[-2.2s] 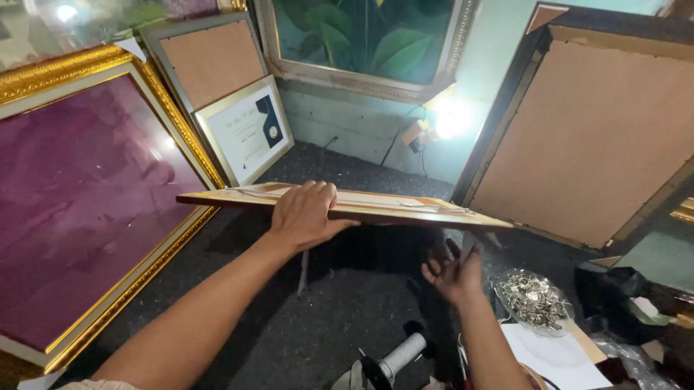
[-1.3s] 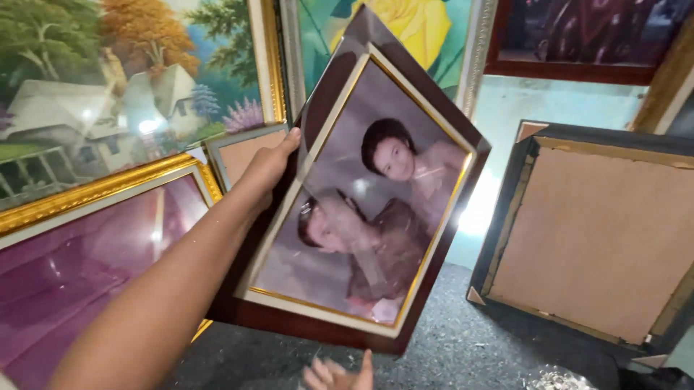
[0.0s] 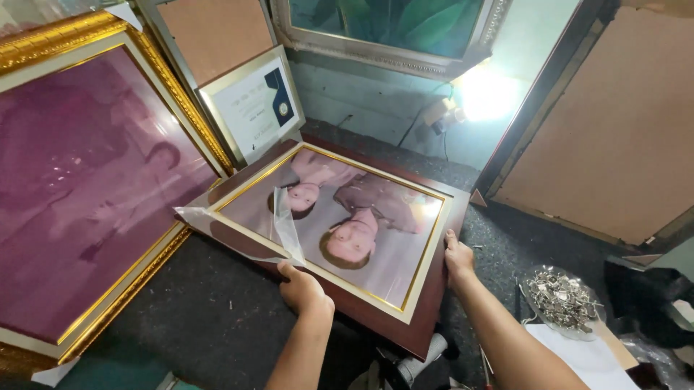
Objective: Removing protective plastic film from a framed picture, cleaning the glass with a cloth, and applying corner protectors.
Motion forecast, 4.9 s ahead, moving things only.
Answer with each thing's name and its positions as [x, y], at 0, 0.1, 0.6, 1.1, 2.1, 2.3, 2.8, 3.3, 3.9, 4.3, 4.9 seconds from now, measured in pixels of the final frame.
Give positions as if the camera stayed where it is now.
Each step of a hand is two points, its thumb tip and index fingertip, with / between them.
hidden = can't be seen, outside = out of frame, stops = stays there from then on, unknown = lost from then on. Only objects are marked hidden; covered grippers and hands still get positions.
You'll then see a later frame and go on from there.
clear protective plastic film: [284, 241] [287, 241] [294, 246] [295, 255] [300, 261] [300, 261] [301, 265] [292, 266] [310, 253] [362, 253] [326, 235]
black spool of wire: [423, 360] [423, 360] [423, 360] [472, 370] [459, 365] [462, 372] [476, 365] [468, 366] stops
left hand: [282, 262]/[293, 276] [285, 263]/[297, 277] [288, 266]/[304, 279] [304, 276]/[311, 283] [318, 287]/[311, 305] [316, 286]/[309, 304] [309, 291]/[298, 299] [311, 290]/[309, 295] [231, 264]/[231, 258] [217, 239]/[206, 228] [262, 235]/[256, 231]
right hand: [442, 229]/[440, 244] [440, 231]/[437, 242] [449, 285]/[441, 288] [457, 327]/[449, 318] [438, 322]/[431, 297] [440, 331]/[431, 308] [436, 305]/[441, 312] [338, 294]/[334, 298] [326, 260]/[336, 251] [372, 250]/[377, 248] [322, 255]/[324, 244]

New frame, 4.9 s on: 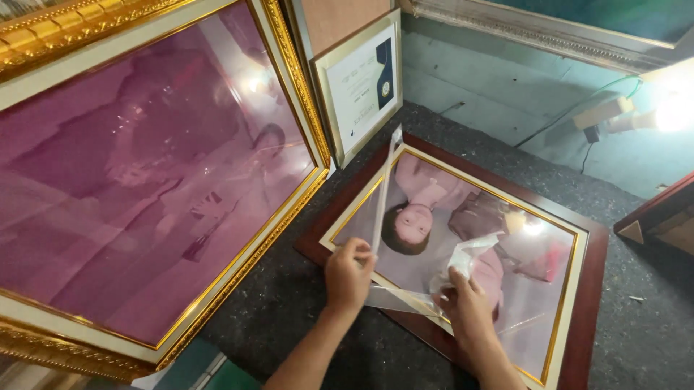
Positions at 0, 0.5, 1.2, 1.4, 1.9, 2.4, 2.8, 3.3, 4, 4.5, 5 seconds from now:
clear protective plastic film: [455, 269] [466, 271] [572, 286] [575, 294] [443, 296] [501, 363] [501, 361] [421, 367] [394, 339] [389, 337] [402, 312]
left hand: [375, 256]/[369, 251] [464, 308]/[465, 298] [594, 283]/[605, 279] [581, 318]/[592, 293] [486, 283]/[477, 281] [509, 317]/[506, 319] [520, 364]/[521, 359] [414, 322]/[421, 334] [405, 307]/[395, 310] [401, 306]/[390, 309] [400, 290]/[400, 281]
right hand: [442, 290]/[443, 274] [470, 277]/[468, 268] [546, 291]/[545, 292] [598, 291]/[590, 283] [564, 353]/[579, 316] [479, 369]/[479, 368] [486, 384]/outside [471, 331]/[494, 301] [496, 305]/[493, 293] [565, 345]/[512, 296] [406, 333]/[401, 327]

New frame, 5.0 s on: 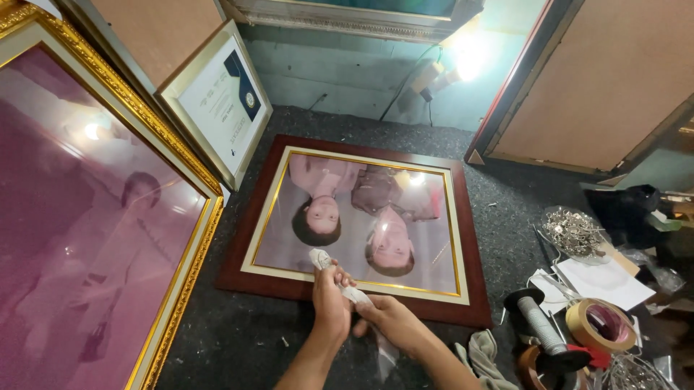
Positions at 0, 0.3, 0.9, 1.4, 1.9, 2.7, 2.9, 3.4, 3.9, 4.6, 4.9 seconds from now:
clear protective plastic film: [347, 290] [365, 298] [371, 276] [372, 287] [390, 283] [376, 282] [377, 282] [378, 281] [373, 278] [387, 279] [380, 282]
left hand: [339, 273]/[336, 266] [357, 293]/[358, 294] [369, 269]/[365, 269] [367, 290]/[373, 287] [385, 283]/[382, 278] [381, 283]/[383, 275] [379, 281]/[382, 272] [381, 273]/[374, 265] [378, 282]/[371, 273] [376, 274]/[383, 267] [381, 281]/[380, 277]
right hand: [357, 305]/[351, 303] [373, 293]/[386, 304] [373, 281]/[367, 289] [385, 279]/[373, 283] [389, 282]/[386, 294] [392, 268]/[383, 283] [385, 267]/[381, 280] [387, 270]/[381, 275] [381, 279]/[385, 265] [392, 278]/[395, 272] [390, 274]/[382, 272]

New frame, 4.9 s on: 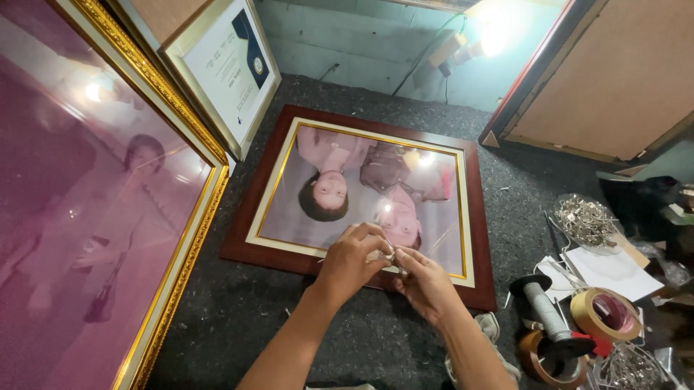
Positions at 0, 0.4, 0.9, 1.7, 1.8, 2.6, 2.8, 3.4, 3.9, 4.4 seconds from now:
clear protective plastic film: [386, 260] [385, 262] [388, 266] [662, 155] [672, 161] [570, 198] stops
grey cleaning cloth: [491, 341] [491, 341] [491, 341] [491, 341] [491, 341] [572, 346] [537, 302] [523, 286] [570, 265] [532, 262]
left hand: [389, 260]/[388, 255] [387, 267]/[383, 261] [387, 266]/[381, 266] [381, 236]/[375, 230] [396, 244]/[388, 237] [445, 303]/[457, 276] [447, 305]/[455, 276] [454, 308]/[456, 273] stops
right hand: [399, 252]/[390, 250] [395, 254]/[386, 252] [393, 262]/[381, 259] [554, 248]/[546, 235] [549, 248]/[539, 234] [515, 338]/[512, 307] [470, 312]/[483, 280] [466, 303]/[473, 274] [508, 267]/[502, 253] [474, 273]/[476, 251]

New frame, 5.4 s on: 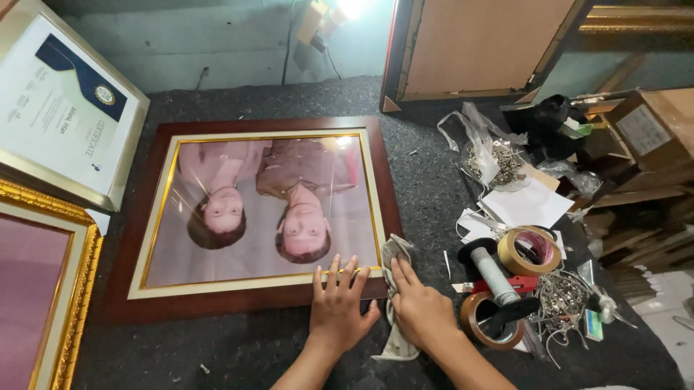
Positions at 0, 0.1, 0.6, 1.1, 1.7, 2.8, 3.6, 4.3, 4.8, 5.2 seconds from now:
grey cleaning cloth: [398, 290] [398, 275] [396, 271] [374, 177] [366, 165] [276, 143] [133, 242] [139, 334] [358, 293] [220, 318]
left hand: [375, 307]/[368, 269] [375, 306]/[368, 270] [381, 305]/[369, 270] [380, 305]/[369, 271] [385, 299]/[366, 272] [143, 294]/[105, 287] [134, 293]/[88, 288] [49, 340]/[68, 307] [136, 320]/[104, 296] [125, 322]/[109, 299]
right hand: [393, 291]/[392, 259] [395, 272]/[393, 242] [392, 274]/[394, 242] [376, 179]/[379, 157] [366, 165]/[369, 145] [267, 141]/[269, 125] [106, 262]/[92, 245] [107, 361]/[103, 327] [362, 301]/[379, 274] [212, 321]/[216, 298]

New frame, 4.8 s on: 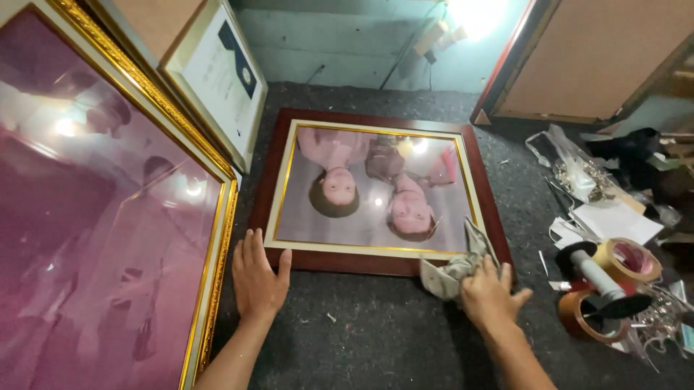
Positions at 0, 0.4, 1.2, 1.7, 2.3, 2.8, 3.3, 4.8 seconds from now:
grey cleaning cloth: [461, 269] [356, 262] [361, 267] [363, 266] [499, 276] [426, 266] [400, 265] [467, 284]
right hand: [465, 276]/[475, 258] [343, 267]/[345, 249] [370, 254]/[364, 237] [352, 260]/[353, 246] [498, 261]/[494, 255] [424, 254]/[432, 245] [397, 244]/[401, 245] [458, 254]/[477, 251]

